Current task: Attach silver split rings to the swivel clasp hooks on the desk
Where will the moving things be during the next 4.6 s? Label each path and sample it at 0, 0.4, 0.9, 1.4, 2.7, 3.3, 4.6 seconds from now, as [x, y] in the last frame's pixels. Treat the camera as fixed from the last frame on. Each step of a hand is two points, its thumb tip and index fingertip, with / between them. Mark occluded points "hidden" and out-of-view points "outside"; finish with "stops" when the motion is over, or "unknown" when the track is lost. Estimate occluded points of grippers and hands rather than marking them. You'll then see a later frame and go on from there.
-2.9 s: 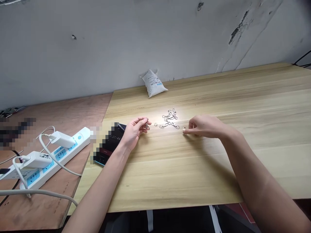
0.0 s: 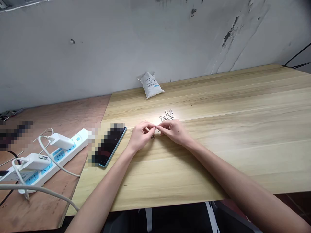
left hand: [157, 128]/[158, 129] [155, 129]/[157, 130] [156, 129]/[157, 131] [157, 130]/[158, 132] [159, 134]/[156, 137] stops

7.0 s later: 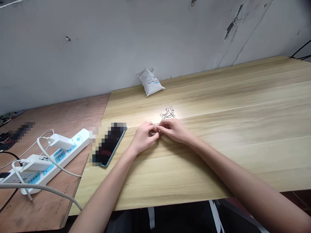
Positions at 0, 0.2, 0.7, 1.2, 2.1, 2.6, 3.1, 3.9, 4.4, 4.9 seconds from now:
left hand: [158, 133]/[159, 136] [158, 133]/[159, 136] [158, 133]/[158, 136] [158, 133]/[159, 136] [158, 133]/[159, 136] [158, 133]/[158, 136] [157, 130]/[158, 132] [157, 126]/[157, 129] [157, 129]/[158, 130] [156, 126]/[156, 127]

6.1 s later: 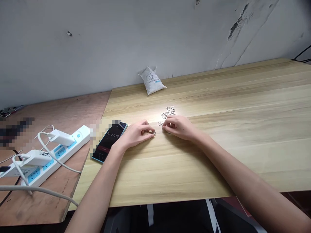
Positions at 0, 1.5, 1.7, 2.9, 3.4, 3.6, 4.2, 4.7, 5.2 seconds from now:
silver swivel clasp hook: [162, 125] [156, 130] [155, 132] [158, 129] [159, 127] [159, 126] [158, 123] [156, 126] [158, 129]
left hand: [153, 135]/[156, 133] [156, 128]/[158, 128] [158, 127]/[158, 127] [156, 127]/[157, 128] [155, 131]/[157, 133] [154, 130]/[156, 130] [156, 123]/[156, 124] [154, 126]/[154, 128] [153, 131]/[154, 133]
right hand: [164, 127]/[164, 130] [159, 130]/[158, 131] [157, 132]/[157, 133] [157, 127]/[158, 133] [160, 129]/[161, 132] [160, 129]/[160, 131] [158, 124]/[157, 126] [157, 127]/[155, 130] [159, 125]/[156, 127]

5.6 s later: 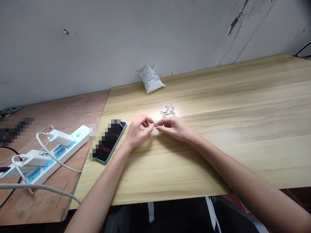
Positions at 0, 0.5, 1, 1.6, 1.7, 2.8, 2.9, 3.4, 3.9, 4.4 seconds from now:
silver swivel clasp hook: [157, 126] [168, 130] hidden hidden hidden hidden hidden hidden hidden hidden
silver swivel clasp hook: hidden [161, 122] [160, 123] [157, 124] [157, 124] [156, 126] [156, 126] [153, 126] [157, 130] [159, 131]
right hand: [156, 128]/[154, 129] [167, 110]/[165, 117] [163, 126]/[162, 126] [159, 123]/[157, 125] [159, 122]/[157, 123] [156, 127]/[155, 128] [156, 127]/[157, 130] [156, 126]/[154, 127] [159, 131]/[159, 131] [175, 122]/[172, 121]

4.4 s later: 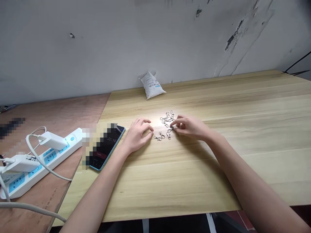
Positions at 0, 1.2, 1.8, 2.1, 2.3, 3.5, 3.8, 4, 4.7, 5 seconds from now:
silver swivel clasp hook: [172, 127] [160, 129] [158, 130] [157, 131] [156, 131] [156, 130] [157, 126] [153, 134] [158, 141] [158, 141]
left hand: [151, 132]/[152, 132] [157, 131]/[159, 127] [157, 131]/[158, 132] [157, 132]/[157, 132] [156, 131]/[157, 131] [153, 131]/[154, 132] [152, 130]/[152, 132] [154, 134]/[154, 135] [146, 130]/[146, 131] [148, 130]/[149, 132]
right hand: [175, 128]/[172, 128] [159, 129]/[161, 128] [159, 130]/[158, 131] [159, 130]/[157, 131] [160, 131]/[157, 132] [155, 133]/[154, 135] [160, 128]/[159, 132] [157, 133]/[153, 136] [166, 125]/[167, 125] [161, 126]/[164, 129]

